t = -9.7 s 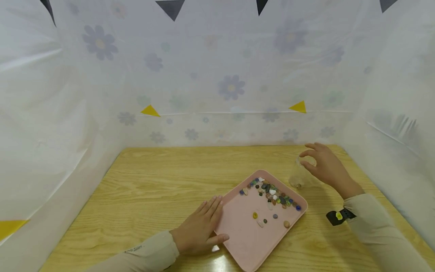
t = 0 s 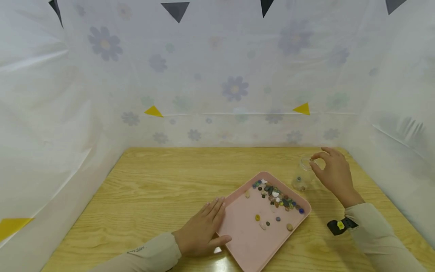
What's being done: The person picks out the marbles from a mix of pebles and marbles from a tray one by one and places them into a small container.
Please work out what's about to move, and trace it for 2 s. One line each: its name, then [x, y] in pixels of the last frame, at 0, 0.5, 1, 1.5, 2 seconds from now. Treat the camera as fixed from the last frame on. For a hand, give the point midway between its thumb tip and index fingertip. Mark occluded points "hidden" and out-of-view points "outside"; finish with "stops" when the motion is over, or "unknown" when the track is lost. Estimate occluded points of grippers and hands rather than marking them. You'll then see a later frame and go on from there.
right hand: [314, 162] [313, 163] [313, 163] [313, 163] [301, 162]

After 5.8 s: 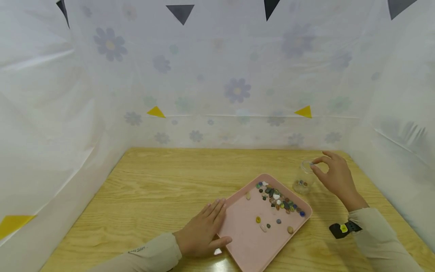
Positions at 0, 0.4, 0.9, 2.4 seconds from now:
light blue marble: [312, 163] [312, 164] [305, 185] hidden
right hand: [315, 166] [315, 166] [314, 167] [279, 175]

